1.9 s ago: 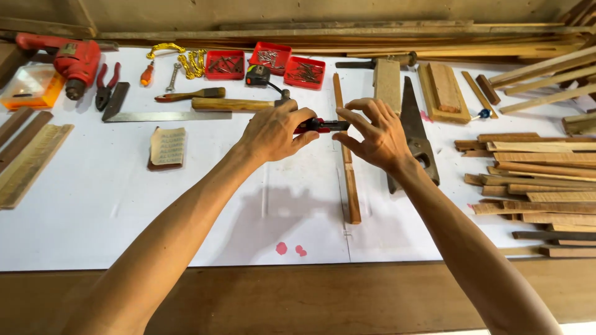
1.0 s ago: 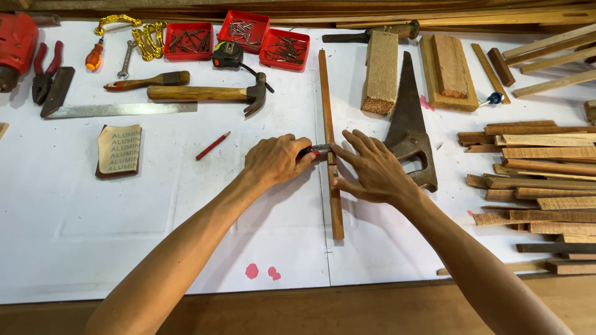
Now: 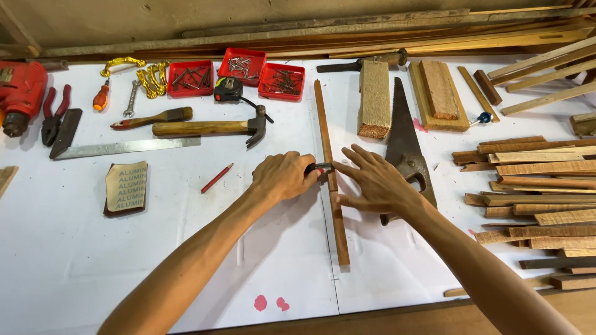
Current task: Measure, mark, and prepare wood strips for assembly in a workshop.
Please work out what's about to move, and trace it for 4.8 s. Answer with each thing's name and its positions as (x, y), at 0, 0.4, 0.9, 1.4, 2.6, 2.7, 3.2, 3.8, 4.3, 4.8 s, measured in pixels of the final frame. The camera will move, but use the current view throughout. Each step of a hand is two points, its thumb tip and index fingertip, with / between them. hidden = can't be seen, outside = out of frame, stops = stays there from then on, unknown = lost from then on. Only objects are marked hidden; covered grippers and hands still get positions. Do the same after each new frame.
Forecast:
red utility knife: (305, 170) (305, 178) (303, 145) (310, 120) (298, 178) (298, 174) (301, 132) (302, 137) (299, 157) (298, 166)
long notched brown wood strip: (332, 175) (327, 172) (328, 167) (332, 162) (327, 170) (327, 170) (330, 161) (333, 173) (328, 187) (332, 172)
left hand: (315, 173)/(308, 172) (314, 182)/(304, 182) (314, 147)/(305, 150) (321, 124)/(312, 124) (312, 179)/(304, 175) (312, 175)/(304, 171) (313, 132)/(306, 129) (314, 138)/(306, 135) (311, 159)/(303, 154) (312, 170)/(307, 164)
right hand: (336, 203)/(336, 163) (334, 216)/(336, 172) (325, 184)/(333, 140) (328, 154)/(339, 119) (331, 217)/(333, 164) (331, 214)/(332, 162) (326, 164)/(331, 122) (324, 172)/(334, 128) (327, 194)/(334, 145) (337, 193)/(335, 155)

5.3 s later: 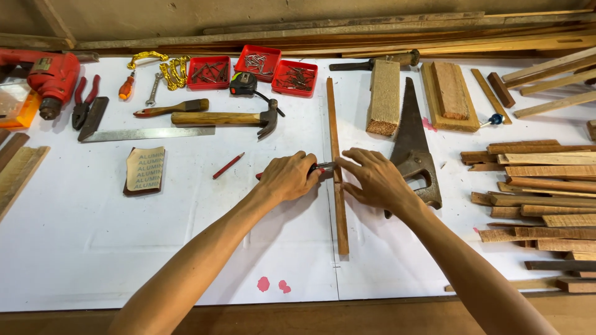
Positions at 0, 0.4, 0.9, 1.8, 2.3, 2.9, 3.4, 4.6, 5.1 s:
red utility knife: (301, 171) (297, 176) (297, 146) (302, 132) (308, 129) (308, 126) (308, 153) (302, 160) (291, 155)
left hand: (317, 172)/(310, 167) (323, 178)/(320, 168) (320, 146)/(317, 139) (323, 121)/(316, 131) (329, 115)/(318, 131) (333, 112)/(320, 128) (337, 142)/(322, 159) (333, 146)/(319, 157) (319, 142)/(311, 149)
right hand: (340, 189)/(336, 160) (338, 203)/(337, 166) (332, 173)/(336, 136) (335, 152)/(348, 116) (334, 171)/(346, 138) (336, 169)/(350, 133) (338, 175)/(340, 129) (338, 188)/(338, 136) (325, 181)/(323, 129)

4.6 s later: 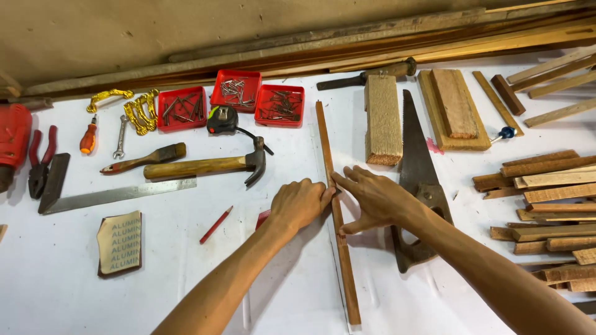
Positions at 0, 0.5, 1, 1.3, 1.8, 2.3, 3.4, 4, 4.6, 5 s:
red utility knife: (297, 206) (284, 200) (299, 200) (293, 222) (296, 200) (295, 167) (298, 204) (298, 178) (299, 175) (292, 176)
long notched brown wood strip: (336, 209) (325, 203) (329, 209) (337, 207) stops
left hand: (332, 189)/(317, 199) (316, 185)/(307, 190) (314, 197)/(305, 199) (331, 228)/(317, 207) (332, 204)/(312, 201) (335, 163)/(317, 160) (334, 205)/(317, 202) (334, 177)/(318, 176) (333, 173)/(316, 172) (326, 176)/(310, 175)
right hand: (341, 237)/(337, 172) (325, 231)/(319, 166) (331, 236)/(327, 174) (349, 235)/(346, 215) (344, 204)/(341, 198) (343, 160)/(342, 159) (346, 207)/(344, 200) (346, 179)/(346, 176) (342, 171)/(342, 171) (336, 188)/(336, 169)

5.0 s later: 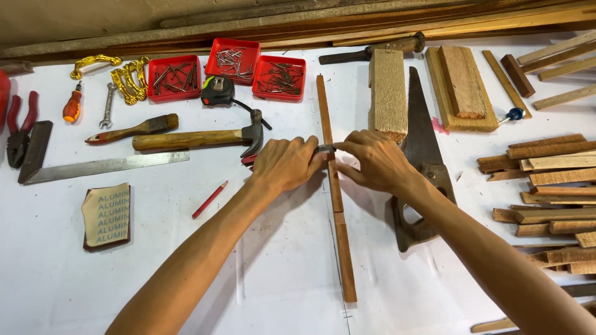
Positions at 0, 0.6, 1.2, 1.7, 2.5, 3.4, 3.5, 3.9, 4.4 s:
red utility knife: (289, 154) (290, 183) (291, 153) (293, 165) (288, 167) (292, 146) (292, 162) (293, 172) (294, 133)
left hand: (324, 155)/(308, 153) (327, 181)/(307, 182) (327, 146)/(308, 149) (328, 159)/(310, 165) (323, 158)/(304, 166) (325, 135)/(308, 143) (328, 154)/(309, 161) (329, 162)/(309, 172) (331, 120)/(314, 127)
right hand: (334, 167)/(335, 147) (339, 222)/(344, 155) (347, 221)/(350, 136) (347, 211)/(351, 133) (343, 211)/(346, 137) (342, 207)/(344, 137) (343, 207)/(343, 136) (344, 210)/(346, 137) (345, 205)/(348, 133)

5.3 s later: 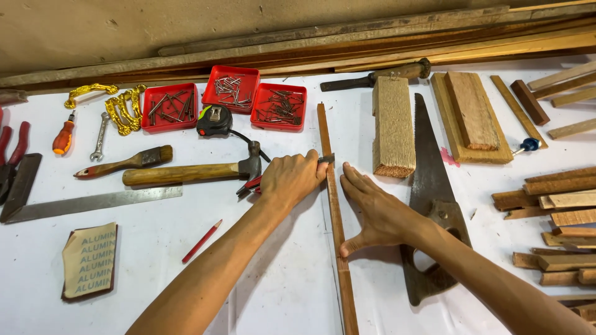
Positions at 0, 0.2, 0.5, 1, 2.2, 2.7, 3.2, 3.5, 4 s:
red utility knife: (286, 176) (285, 167) (287, 202) (286, 167) (270, 252) (273, 260) (274, 255) (271, 262) (255, 276)
long notched brown wood strip: (336, 221) (337, 220) (336, 223) (334, 217) (322, 222) (322, 226) (321, 227) (321, 225) (314, 237)
left hand: (325, 163)/(307, 169) (325, 150)/(307, 159) (325, 194)/(306, 201) (326, 152)/(309, 159) (312, 227)/(292, 248) (316, 238)/(296, 257) (319, 236)/(296, 254) (315, 243)/(295, 258) (276, 271)/(286, 257)
right hand: (347, 262)/(349, 174) (348, 261)/(350, 175) (346, 264)/(348, 177) (344, 259)/(347, 173) (344, 258)/(320, 205) (341, 251)/(317, 211) (342, 254)/(318, 212) (342, 249)/(318, 207) (335, 251)/(320, 231)

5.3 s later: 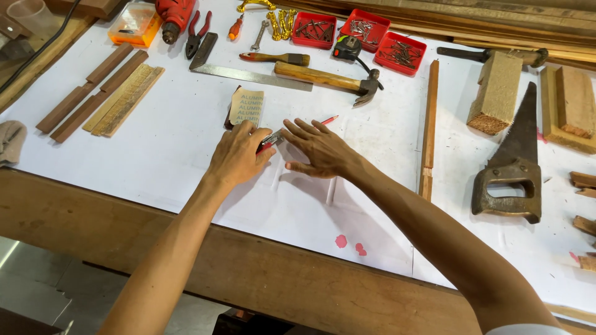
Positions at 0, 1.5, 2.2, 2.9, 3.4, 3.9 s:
red utility knife: (250, 151) (238, 160) stops
long notched brown wood strip: (428, 149) (426, 139) (466, 131) (555, 106) (563, 110) (550, 115)
thick pale wood block: (495, 92) (495, 92) (495, 92) (495, 92) (495, 92) (508, 93)
left hand: (273, 154)/(268, 133) (429, 178)/(404, 173) (397, 138)/(394, 130) (497, 98)/(495, 94) (521, 84)/(511, 81) (519, 91)/(516, 86)
right hand: (285, 168)/(282, 130) (431, 138)/(424, 135) (432, 137)/(428, 124) (530, 107)/(529, 92) (537, 106)/(536, 92) (521, 126)/(536, 93)

